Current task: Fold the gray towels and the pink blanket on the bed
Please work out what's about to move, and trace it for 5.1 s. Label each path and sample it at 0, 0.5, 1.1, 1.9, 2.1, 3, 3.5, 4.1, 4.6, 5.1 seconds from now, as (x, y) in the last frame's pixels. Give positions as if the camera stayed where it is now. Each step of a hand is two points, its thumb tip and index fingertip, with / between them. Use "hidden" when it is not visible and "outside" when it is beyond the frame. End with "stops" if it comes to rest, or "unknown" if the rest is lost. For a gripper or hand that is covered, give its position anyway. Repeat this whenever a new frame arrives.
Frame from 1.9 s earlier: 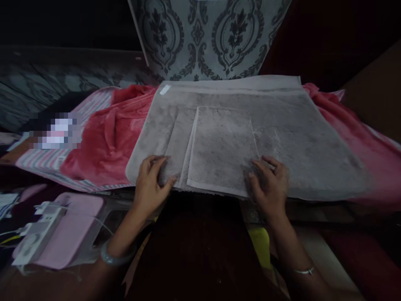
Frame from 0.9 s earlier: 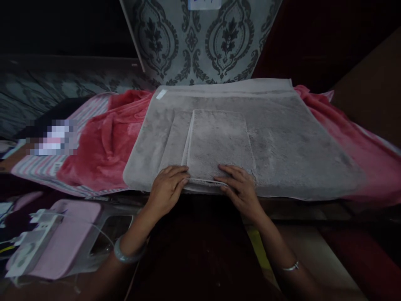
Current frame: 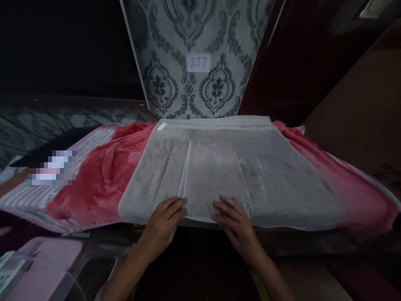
small gray towel: (207, 179) (207, 179) (199, 181) (200, 183) (200, 183) (202, 182) (210, 171) stops
left hand: (180, 215)/(188, 213) (177, 214)/(186, 211) (179, 212)/(185, 212) (178, 217)/(186, 216) (177, 216)/(186, 215) (169, 166)/(164, 160) (180, 155)/(178, 154) (193, 151)/(193, 143) (194, 151)/(193, 143) (210, 149)/(210, 140)
right hand: (221, 221)/(211, 218) (204, 169)/(200, 159) (192, 144)/(193, 145) (183, 153)/(184, 145) (182, 153)/(184, 146) (236, 165)/(232, 161) (236, 152)/(234, 143) (178, 199)/(173, 179) (177, 207)/(174, 183) (208, 188)/(206, 171)

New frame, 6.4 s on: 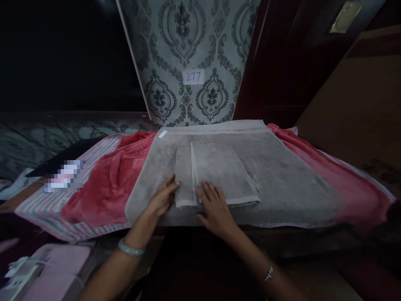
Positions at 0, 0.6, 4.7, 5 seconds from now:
right hand: (200, 214)/(195, 186) (216, 194)/(200, 173) unknown

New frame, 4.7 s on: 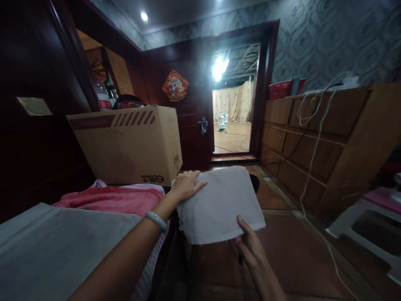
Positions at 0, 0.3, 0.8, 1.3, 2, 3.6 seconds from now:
left hand: (205, 183)/(202, 175) (209, 178)/(203, 178) (209, 179)/(206, 172) (205, 197)/(206, 178) (205, 195)/(203, 171) unknown

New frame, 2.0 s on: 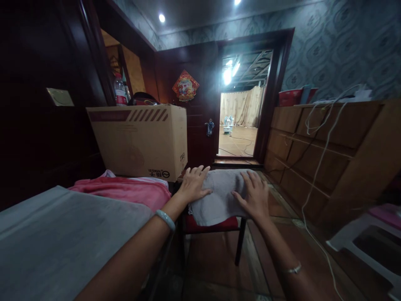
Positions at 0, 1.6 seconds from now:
right hand: (234, 190)/(240, 175) (122, 296)/(120, 278)

